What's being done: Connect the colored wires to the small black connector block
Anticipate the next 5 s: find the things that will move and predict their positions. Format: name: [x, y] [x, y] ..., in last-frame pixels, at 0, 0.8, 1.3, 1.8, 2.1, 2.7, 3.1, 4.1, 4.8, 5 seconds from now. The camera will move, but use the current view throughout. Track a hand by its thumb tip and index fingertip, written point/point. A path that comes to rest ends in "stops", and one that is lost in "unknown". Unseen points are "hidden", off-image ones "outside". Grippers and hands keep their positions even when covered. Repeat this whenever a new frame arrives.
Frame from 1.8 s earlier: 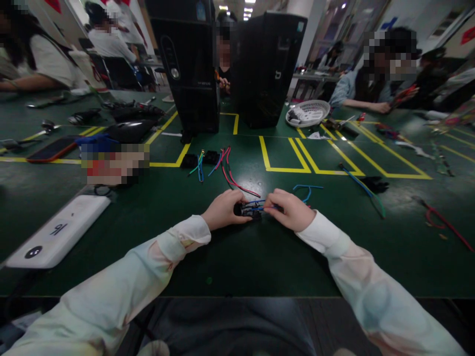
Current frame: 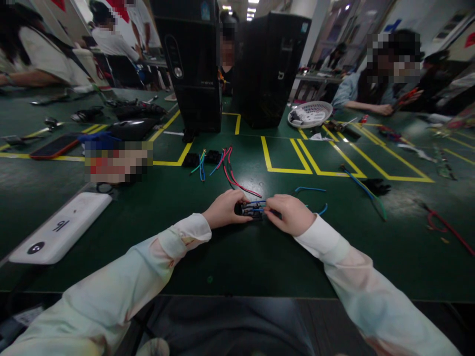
right hand: [267, 212]/[269, 216] [267, 212]/[268, 215] [265, 208]/[266, 208] [265, 207]/[266, 209] [265, 204]/[266, 207] [266, 207]/[266, 210] [266, 206]/[266, 210] [267, 206]/[266, 208] [272, 209]/[271, 210] [272, 204]/[269, 206]

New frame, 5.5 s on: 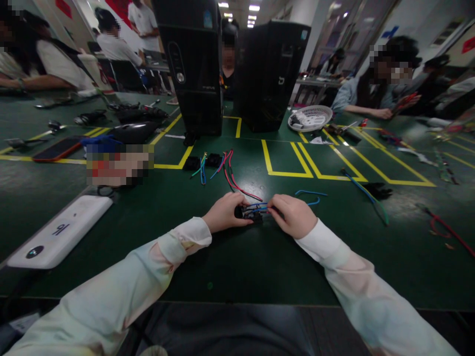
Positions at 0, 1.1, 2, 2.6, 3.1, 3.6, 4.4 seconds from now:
blue wire with metal terminal: [267, 210] [293, 206] [274, 239] [269, 244] stops
red wire: hidden [279, 211] [279, 211] [279, 211] [276, 211] [273, 207] [270, 203]
right hand: [272, 209]/[269, 211] [281, 205]/[280, 206] [254, 240]/[255, 238] [284, 194]/[279, 196] [277, 214]/[273, 214] [276, 210]/[271, 213] [274, 207]/[272, 209]

